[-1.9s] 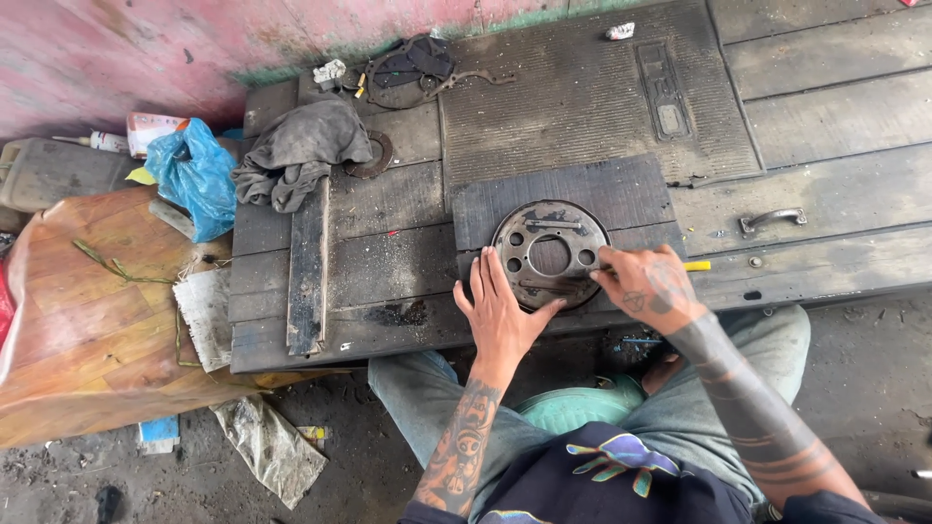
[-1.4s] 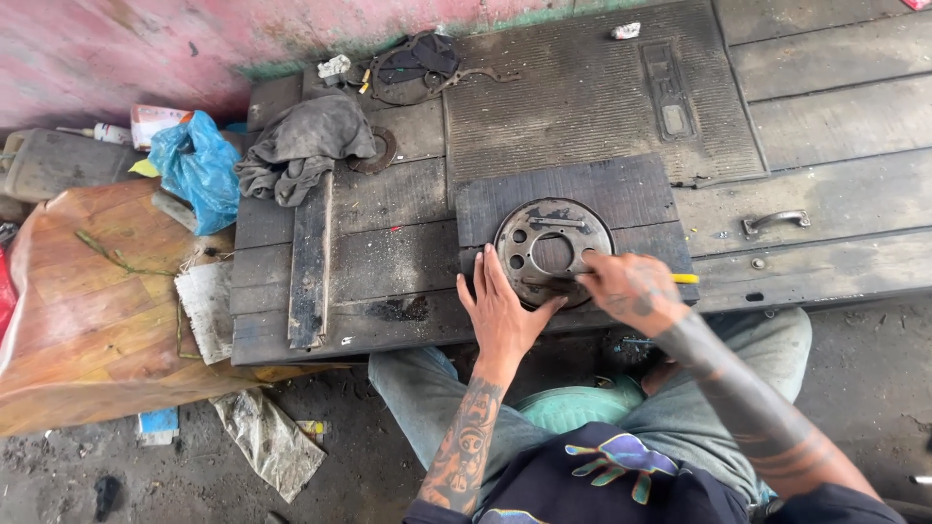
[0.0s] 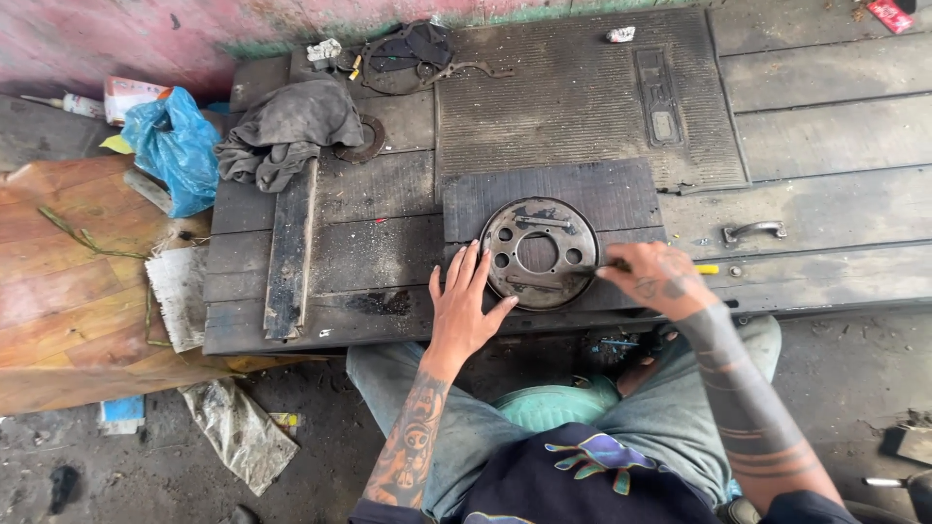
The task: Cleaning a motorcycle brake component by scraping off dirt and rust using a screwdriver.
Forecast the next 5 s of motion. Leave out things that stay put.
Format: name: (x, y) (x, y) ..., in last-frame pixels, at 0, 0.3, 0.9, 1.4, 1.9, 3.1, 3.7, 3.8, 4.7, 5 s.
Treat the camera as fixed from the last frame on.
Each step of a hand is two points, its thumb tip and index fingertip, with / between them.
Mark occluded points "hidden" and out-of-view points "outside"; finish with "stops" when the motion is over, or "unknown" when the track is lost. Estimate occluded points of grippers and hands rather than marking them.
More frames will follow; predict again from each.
yellow-handled wire brush tool: (641, 271) (606, 273) (637, 270) (601, 273) (588, 277) (608, 280) (572, 271) (568, 267) (577, 274) (603, 264)
right hand: (605, 273)/(613, 272) (571, 279)/(578, 274) (598, 269)/(609, 273) (560, 277)/(563, 277) (550, 279)/(562, 276) (572, 277)/(586, 279) (538, 272)/(554, 272) (539, 268)/(551, 266) (545, 281)/(555, 278) (563, 271)/(569, 268)

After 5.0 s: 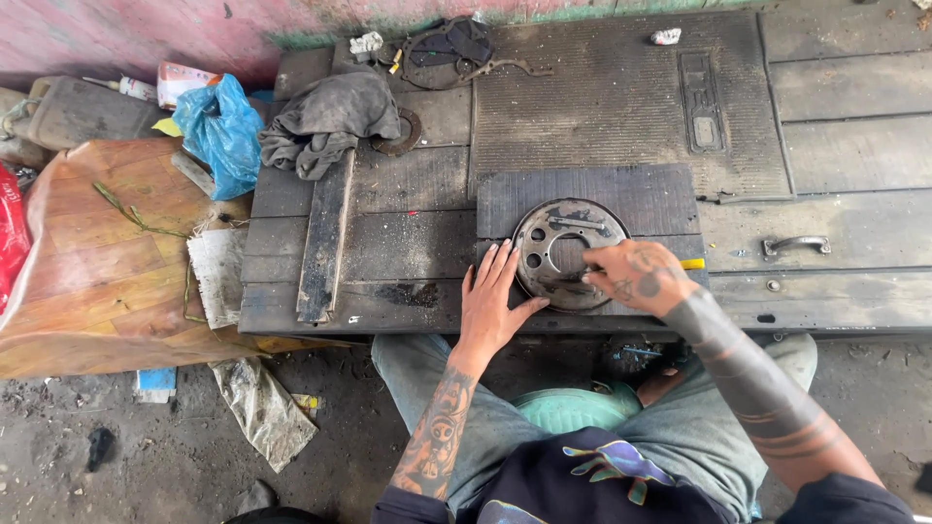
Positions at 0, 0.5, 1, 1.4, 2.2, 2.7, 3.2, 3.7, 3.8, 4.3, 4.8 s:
yellow-handled wire brush tool: (635, 268) (615, 273) (593, 270) (678, 278) (655, 217) (679, 238) (674, 238) (685, 252) (678, 253) (669, 268) (674, 258)
right hand: (594, 273)/(599, 270) (579, 284)/(573, 280) (558, 274)/(565, 264) (646, 270)/(662, 275) (621, 215)/(632, 211) (640, 230)/(653, 232) (633, 232)/(651, 236) (646, 243)/(661, 249) (640, 242)/(655, 250) (635, 264)/(640, 262) (636, 255)/(642, 262)

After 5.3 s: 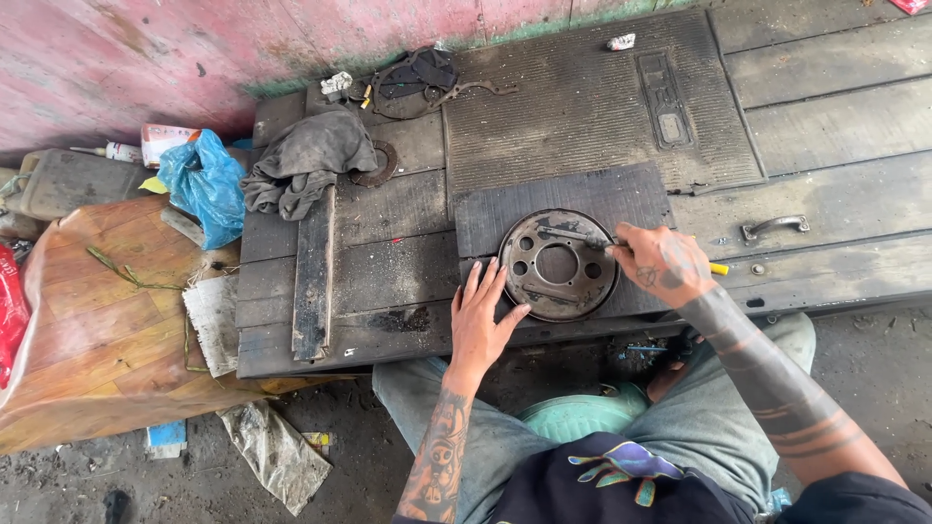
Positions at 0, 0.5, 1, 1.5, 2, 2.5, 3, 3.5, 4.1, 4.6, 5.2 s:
right hand: (618, 254)/(631, 254) (617, 250)/(621, 245) (614, 254)/(611, 248) (617, 261)/(612, 248) (619, 257)/(622, 251) (615, 252)/(619, 257) (617, 248)/(631, 245) (619, 243)/(633, 242) (611, 253)/(627, 253) (613, 251)/(626, 247) (606, 248)/(614, 243)

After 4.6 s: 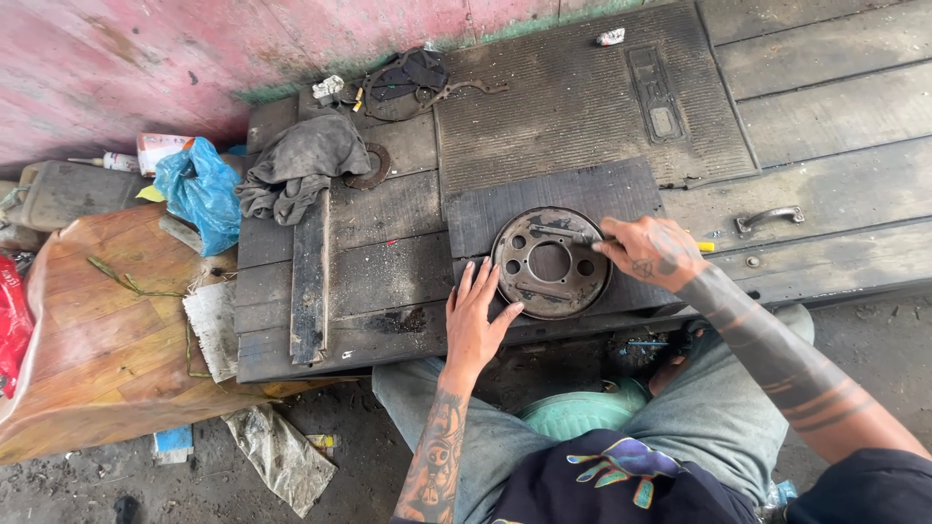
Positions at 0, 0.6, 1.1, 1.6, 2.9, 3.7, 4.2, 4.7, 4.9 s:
yellow-handled wire brush tool: (641, 243) (635, 238) (643, 244) (641, 232) (631, 237) (623, 232) (623, 229) (644, 290) (641, 294)
right hand: (604, 248)/(617, 243) (596, 245)/(605, 239) (605, 249)/(615, 248) (604, 236)/(614, 231) (593, 235)/(608, 235) (583, 238)/(600, 235) (584, 226)/(602, 226) (606, 289)/(616, 287) (601, 292)/(609, 291)

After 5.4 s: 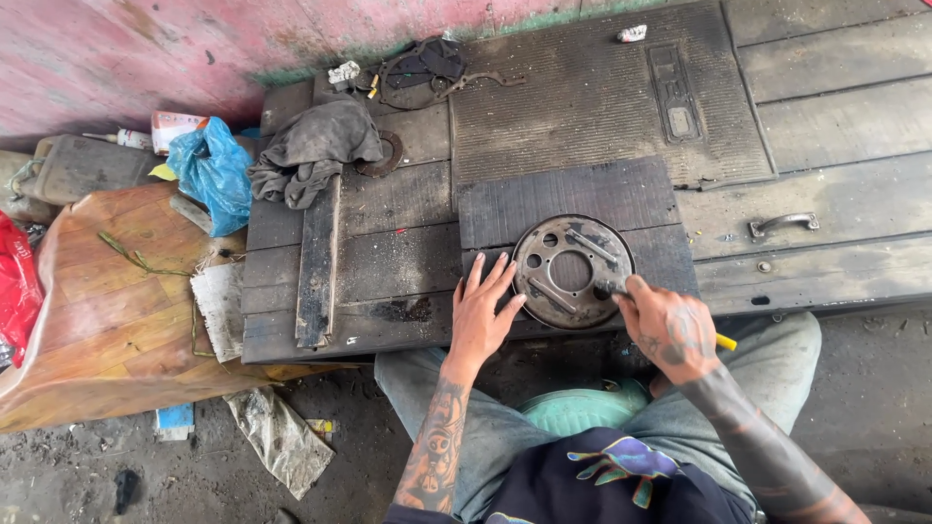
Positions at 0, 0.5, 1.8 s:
yellow-handled wire brush tool: (664, 314) (658, 307) (614, 281)
left hand: (525, 300)/(515, 265) (520, 294)/(517, 263) (537, 276)/(520, 242)
right hand: (628, 308)/(637, 309) (616, 305)/(629, 301) (581, 307)/(582, 296)

